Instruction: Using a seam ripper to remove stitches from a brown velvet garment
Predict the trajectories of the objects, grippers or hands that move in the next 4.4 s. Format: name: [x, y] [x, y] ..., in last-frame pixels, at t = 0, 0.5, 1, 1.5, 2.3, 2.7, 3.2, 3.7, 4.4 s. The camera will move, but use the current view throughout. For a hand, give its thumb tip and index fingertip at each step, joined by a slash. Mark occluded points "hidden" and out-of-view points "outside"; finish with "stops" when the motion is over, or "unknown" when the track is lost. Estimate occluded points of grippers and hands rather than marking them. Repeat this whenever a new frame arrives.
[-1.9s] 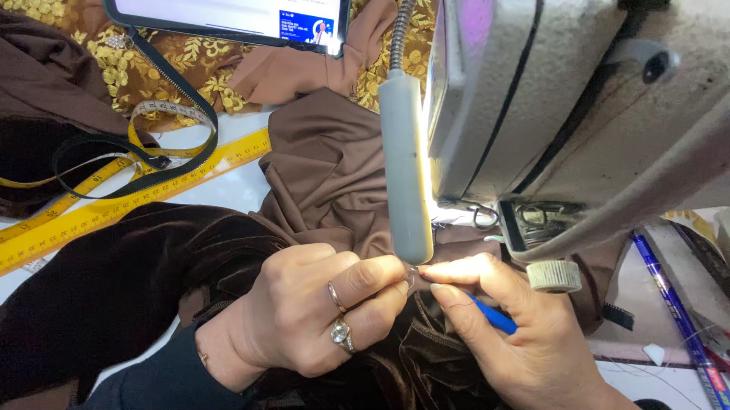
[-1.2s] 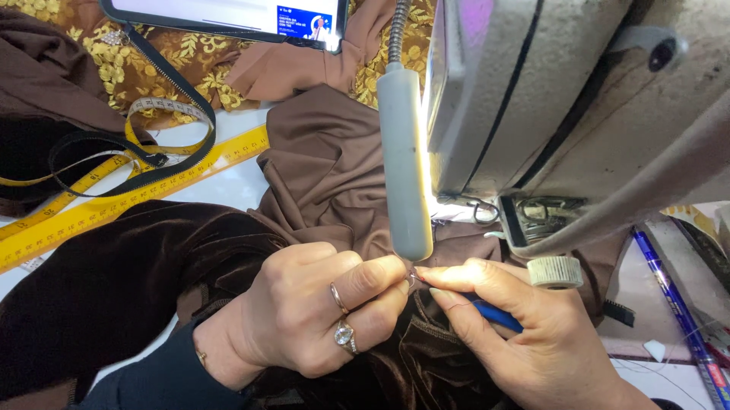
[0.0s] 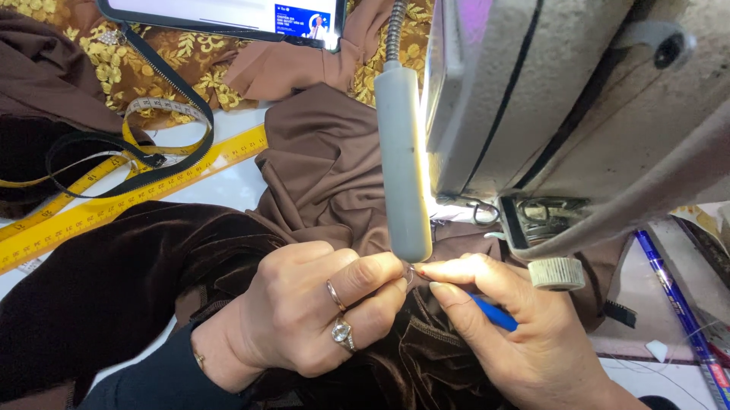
blue seam ripper: [484, 307] [480, 306] [478, 308] [479, 308] [512, 320] [496, 307] [482, 290] [481, 277] [475, 283]
brown velvet garment: [407, 336] [408, 336] [407, 336] [408, 337] [410, 339] [412, 339] [418, 341] [421, 344] [422, 346]
left hand: [390, 296]/[403, 288] [394, 297]/[407, 288] [394, 297]/[406, 289] [394, 292]/[404, 290] [390, 296]/[404, 293] [395, 299]/[406, 294] [399, 308]/[397, 311] [401, 316]/[401, 315] [401, 317]/[400, 317]
right hand: [438, 296]/[416, 274] [437, 300]/[418, 274] [433, 299]/[419, 276] [436, 295]/[417, 275] [451, 290]/[415, 270] [448, 287]/[426, 265] [439, 282]/[438, 277] [438, 279]/[437, 274] [433, 289]/[435, 286]

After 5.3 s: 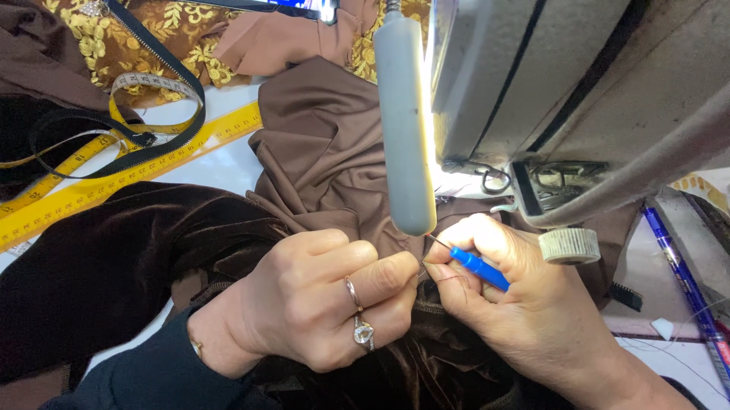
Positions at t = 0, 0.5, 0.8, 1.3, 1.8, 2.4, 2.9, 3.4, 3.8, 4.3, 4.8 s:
blue seam ripper: [472, 263] [477, 264] [477, 263] [471, 266] [475, 260] [475, 266] [493, 250] [469, 258] [478, 254] stops
right hand: [435, 275]/[434, 271] [434, 277]/[434, 268] [434, 273]/[433, 267] [434, 269]/[434, 268] [441, 273]/[437, 268] [440, 282]/[441, 282] [458, 258]/[452, 257] [429, 267]/[436, 272] [439, 266]/[451, 273] [445, 258]/[439, 249] [438, 266]/[435, 247]

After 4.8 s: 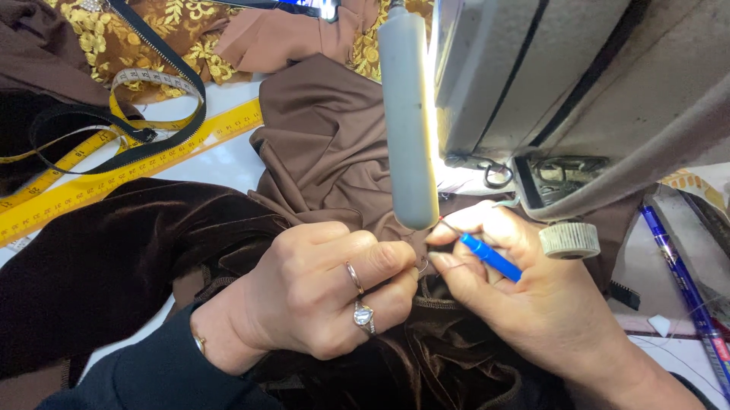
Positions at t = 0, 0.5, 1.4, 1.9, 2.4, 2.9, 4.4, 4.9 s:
blue seam ripper: [484, 253] [483, 256] [469, 260] [477, 258] [471, 256] [474, 245] [484, 252] [497, 277]
left hand: [401, 286]/[402, 289] [404, 268]/[401, 278] [402, 252]/[399, 274] [406, 255]/[400, 268] [401, 254]/[388, 274] [404, 266]/[393, 282] [403, 272]/[408, 278] [391, 271]/[405, 269]
right hand: [438, 263]/[436, 245] [421, 294]/[437, 256] [440, 260]/[443, 261] [434, 260]/[439, 251] [432, 257]/[438, 240] [424, 251]/[428, 253] [444, 251]/[435, 230] [448, 262]/[422, 252]

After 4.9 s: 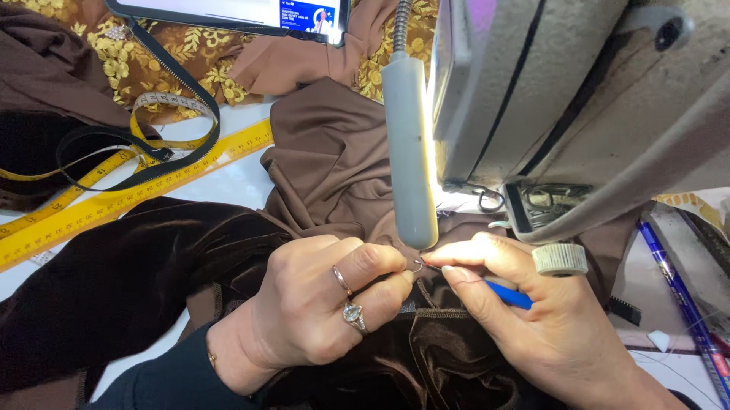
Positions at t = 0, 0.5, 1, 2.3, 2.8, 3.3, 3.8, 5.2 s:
blue seam ripper: [497, 290] [496, 291] [492, 290] [493, 294] [495, 294] [495, 294] [487, 280] [465, 277]
left hand: [395, 285]/[408, 283] [394, 284]/[407, 281] [396, 283]/[405, 282] [388, 290]/[408, 284] [387, 284]/[404, 284] [386, 285]/[403, 285] [403, 294]/[411, 292] [410, 297]/[409, 303]
right hand: [450, 276]/[425, 266] [448, 276]/[423, 266] [446, 279]/[423, 266] [448, 279]/[424, 263] [447, 278]/[422, 259] [449, 278]/[424, 263] [445, 274]/[449, 271] [433, 278]/[441, 288]

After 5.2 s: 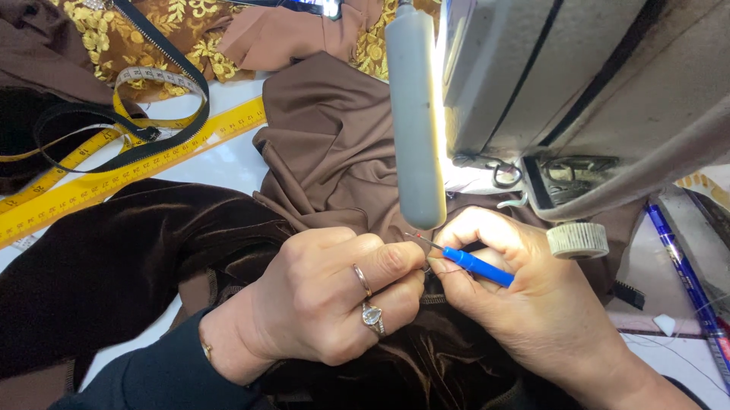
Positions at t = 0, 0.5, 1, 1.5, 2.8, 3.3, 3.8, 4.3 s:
blue seam ripper: [468, 262] [482, 263] [482, 261] [469, 260] [476, 258] [466, 258] [481, 253] [476, 255]
right hand: [434, 263]/[442, 273] [445, 273]/[453, 274] [440, 268]/[446, 268] [435, 261]/[445, 274] [436, 261]/[445, 268] [440, 267]/[445, 271] [446, 256]/[459, 261] [435, 263]/[442, 267]

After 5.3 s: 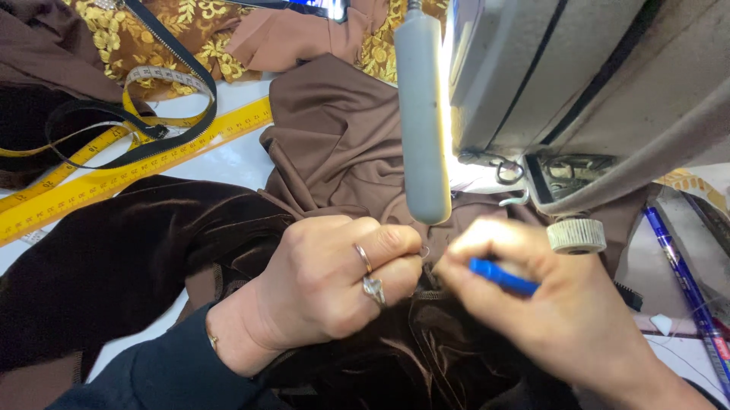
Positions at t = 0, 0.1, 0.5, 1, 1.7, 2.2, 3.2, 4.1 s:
blue seam ripper: [494, 273] [490, 312] [469, 315] [489, 252] [490, 254] [493, 254] [498, 271] [497, 270]
left hand: [415, 263]/[415, 268] [406, 245]/[408, 257] [395, 245]/[396, 247] [427, 259]/[410, 237] [417, 244]/[437, 235] [419, 252]/[435, 234] [408, 243]/[430, 230] [414, 246]/[427, 234]
right hand: [445, 276]/[448, 282] [436, 310]/[430, 324] [446, 315]/[436, 249] [450, 250]/[431, 235] [447, 249]/[435, 239] [447, 250]/[435, 239] [451, 255]/[440, 256] [456, 257]/[442, 256]

